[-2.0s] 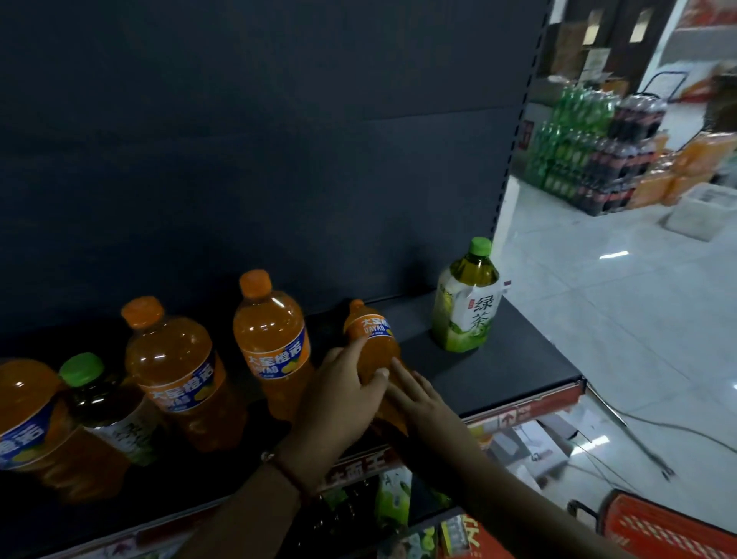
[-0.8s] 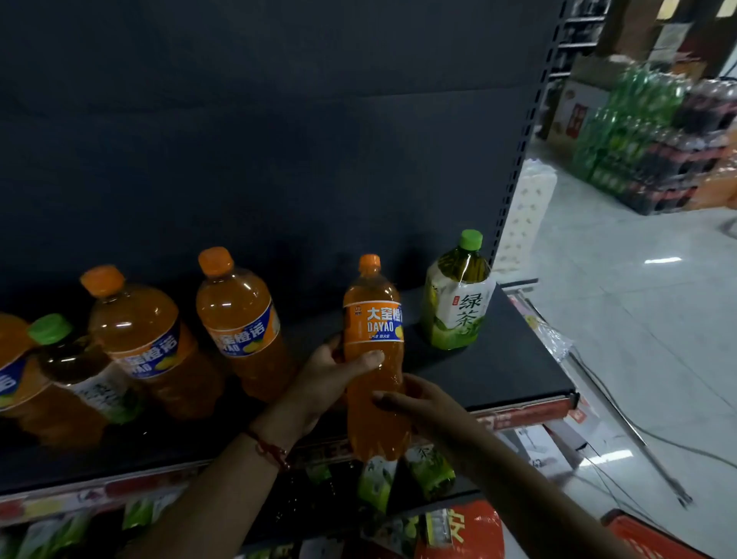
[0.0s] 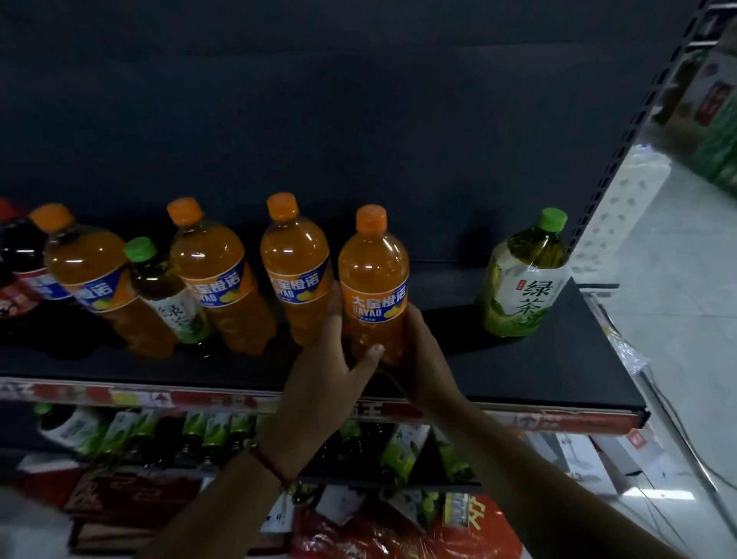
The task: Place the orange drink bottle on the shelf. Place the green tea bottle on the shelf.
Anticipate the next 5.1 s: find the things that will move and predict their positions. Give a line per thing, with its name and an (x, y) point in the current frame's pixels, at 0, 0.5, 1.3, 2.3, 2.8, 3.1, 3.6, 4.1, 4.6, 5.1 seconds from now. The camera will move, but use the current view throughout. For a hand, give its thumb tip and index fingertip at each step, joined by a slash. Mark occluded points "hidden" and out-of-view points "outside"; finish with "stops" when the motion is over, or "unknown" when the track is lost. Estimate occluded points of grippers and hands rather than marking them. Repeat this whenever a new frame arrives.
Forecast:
orange soda bottle: (374, 290) (389, 283) (389, 283) hidden hidden hidden hidden hidden hidden hidden
large green tea bottle: (454, 458) (454, 458) (454, 458) (441, 455) (440, 474) (445, 474) (454, 453) stops
left hand: (384, 345)/(342, 285) (348, 411)/(340, 358) (373, 532)/(380, 492) (418, 466)/(417, 441) (425, 479)/(416, 450) (442, 496)/(438, 472) (443, 473)/(433, 445) (448, 481)/(433, 447) (389, 485)/(384, 444) (384, 470)/(377, 452)
right hand: (377, 343)/(382, 307) (368, 372)/(391, 319) (410, 547)/(433, 493) (444, 459)/(457, 466) (444, 480)/(441, 479) (450, 503)/(450, 484) (452, 482)/(458, 464) (453, 477)/(458, 463) (390, 469)/(406, 446) (368, 437)/(411, 410)

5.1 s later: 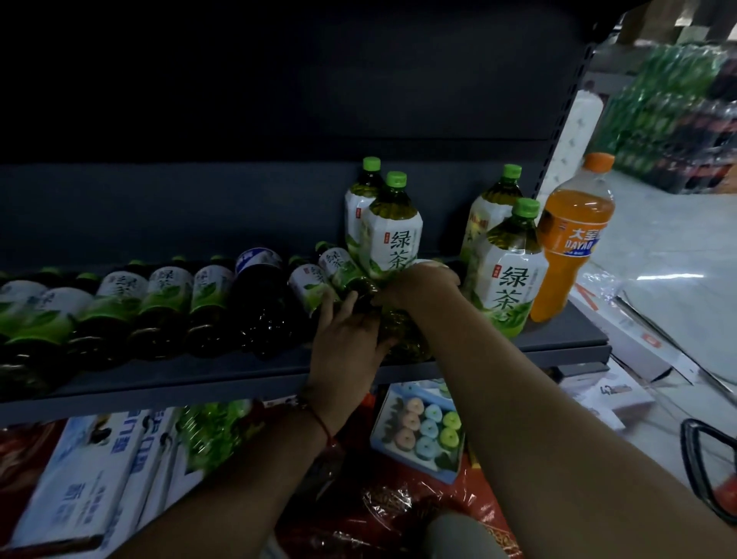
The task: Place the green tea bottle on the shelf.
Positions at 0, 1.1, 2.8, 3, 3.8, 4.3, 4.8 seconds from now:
large green tea bottle: (409, 313) (431, 291) (441, 275) stops
small green tea bottle: (342, 270) (342, 270) (342, 285) (347, 295) (361, 256) (368, 270) (371, 264)
left hand: (392, 340)/(376, 318) (429, 342)/(415, 287) (302, 357)/(301, 318) (301, 357)/(297, 317) (301, 351)/(297, 315) (301, 354)/(296, 316) (280, 329)/(271, 302)
right hand: (358, 295)/(416, 269) (439, 324)/(455, 273) (345, 305)/(360, 288) (345, 318)/(362, 313) (347, 315)/(361, 289) (356, 324)/(379, 285) (287, 332)/(312, 303)

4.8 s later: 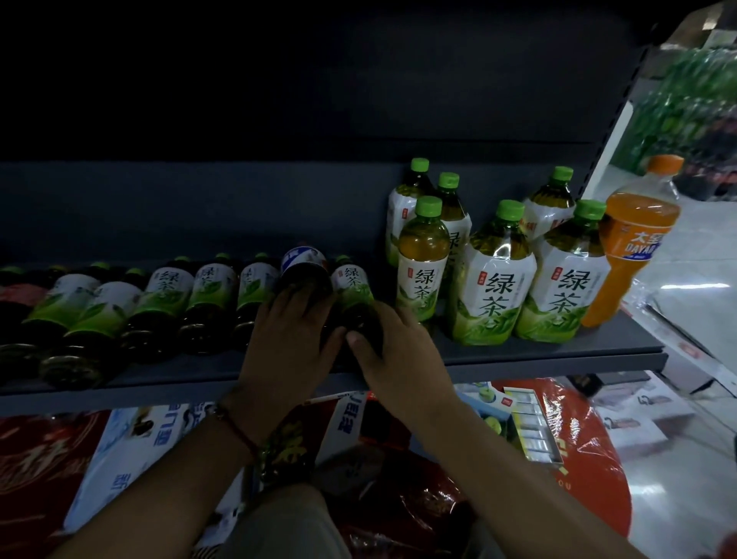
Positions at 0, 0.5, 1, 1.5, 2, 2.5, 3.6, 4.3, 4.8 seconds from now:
small green tea bottle: (355, 297) (356, 304) (366, 281) (379, 275) stops
large dark soda bottle with red cap: (303, 277) (303, 277) (303, 277) (303, 277) (303, 277) (303, 277) (302, 299) (272, 262) (303, 264)
left hand: (338, 327)/(325, 300) (328, 323)/(320, 304) (377, 287)/(353, 273) (373, 313)/(345, 250) (363, 336)/(347, 300) (298, 333)/(283, 300) (261, 329)/(274, 309) (288, 314)/(293, 292) (313, 319)/(297, 282)
right hand: (349, 330)/(370, 302) (344, 321)/(355, 328) (359, 329)/(358, 325) (374, 347)/(390, 299) (380, 362)/(387, 303) (321, 318)/(334, 261) (275, 309)/(313, 311) (270, 373)/(281, 327) (293, 350)/(332, 297)

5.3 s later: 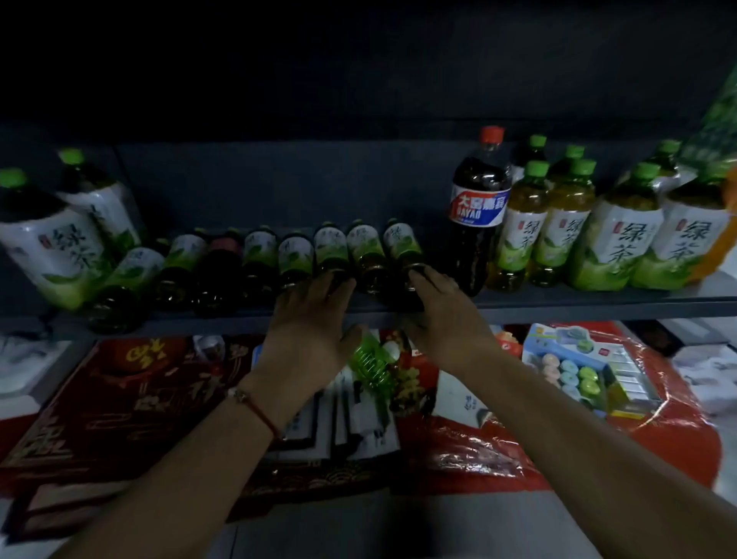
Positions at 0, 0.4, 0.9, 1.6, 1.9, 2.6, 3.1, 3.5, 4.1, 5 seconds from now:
small green tea bottle: (405, 254) (404, 250) (414, 271) (414, 229) (424, 236) (429, 231) stops
small green tea bottle: (367, 255) (367, 255) (367, 255) (367, 255) (367, 255) (367, 255) (365, 249) (374, 261) (377, 287) (384, 230)
left hand: (365, 324)/(348, 287) (366, 311)/(357, 275) (390, 289)/(382, 271) (424, 268)/(417, 240) (423, 280)/(401, 236) (361, 301)/(350, 271) (339, 323)/(334, 276) (336, 319)/(334, 272) (332, 304)/(330, 271) (343, 301)/(328, 272)
right hand: (403, 318)/(412, 265) (389, 280)/(409, 259) (409, 283)/(417, 289) (413, 290)/(421, 262) (412, 298)/(427, 264) (396, 297)/(401, 264) (357, 264)/(379, 257) (358, 277)/(385, 276) (361, 290)/(370, 301) (372, 276)/(388, 254)

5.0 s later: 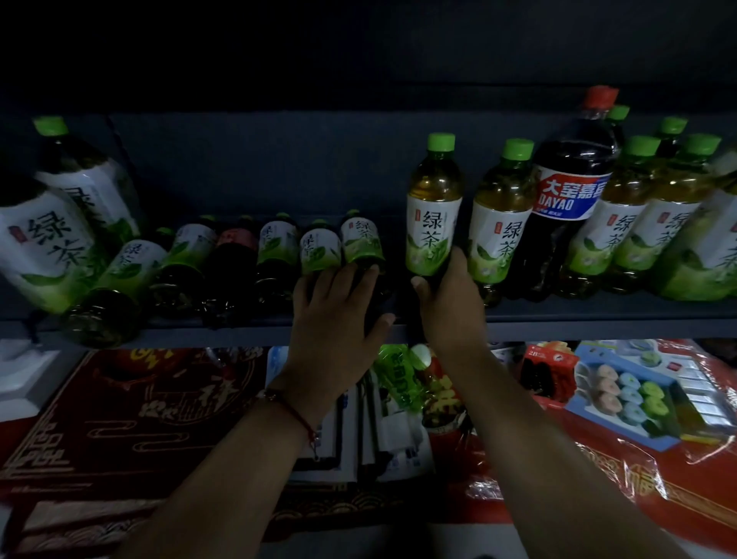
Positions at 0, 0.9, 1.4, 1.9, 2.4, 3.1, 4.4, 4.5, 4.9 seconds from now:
small green tea bottle: (363, 246) (373, 254) (373, 284) (377, 294) (377, 280) (387, 228) stops
small green tea bottle: (320, 254) (320, 254) (320, 254) (320, 254) (320, 254) (320, 254) (330, 277) (333, 286) (329, 292)
left hand: (386, 313)/(365, 274) (338, 302)/(331, 277) (342, 295)/(333, 270) (345, 304)/(330, 270) (387, 274)/(370, 255) (378, 263)/(353, 213) (284, 336)/(286, 282) (284, 338)/(286, 285) (295, 287)/(297, 272)
right hand: (417, 280)/(437, 252) (359, 275)/(388, 264) (361, 314)/(363, 317) (390, 301)/(366, 320) (380, 315)/(378, 328) (372, 296)/(404, 255) (289, 296)/(319, 301) (300, 306)/(319, 315) (322, 324)/(327, 327)

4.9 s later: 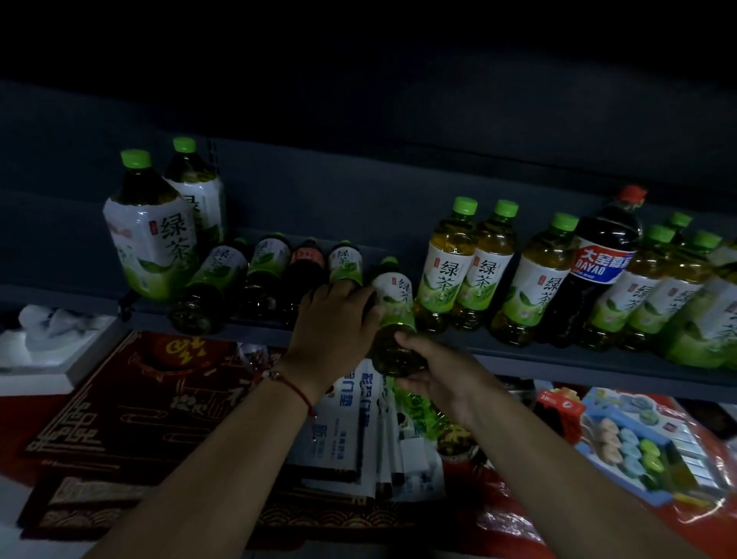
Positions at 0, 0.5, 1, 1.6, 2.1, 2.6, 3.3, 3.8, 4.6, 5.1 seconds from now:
small green tea bottle: (395, 313) (396, 259) (404, 259) stops
small green tea bottle: (344, 266) (344, 266) (344, 266) (344, 266) (347, 291) (348, 303) (344, 266) (359, 254) stops
left hand: (379, 304)/(370, 292) (403, 305)/(384, 294) (399, 301)/(375, 264) (316, 345)/(313, 296) (315, 344)/(310, 300) (323, 342)/(318, 302) (355, 300)/(348, 272) (354, 294)/(338, 250) (260, 335)/(255, 294) (265, 343)/(262, 302)
right hand: (393, 338)/(394, 342) (392, 324)/(405, 291) (390, 323)/(405, 277) (341, 340)/(351, 279) (324, 297)/(354, 302) (337, 312)/(340, 322) (337, 332)/(344, 305) (344, 313)/(355, 275) (292, 336)/(302, 282) (278, 317)/(327, 292)

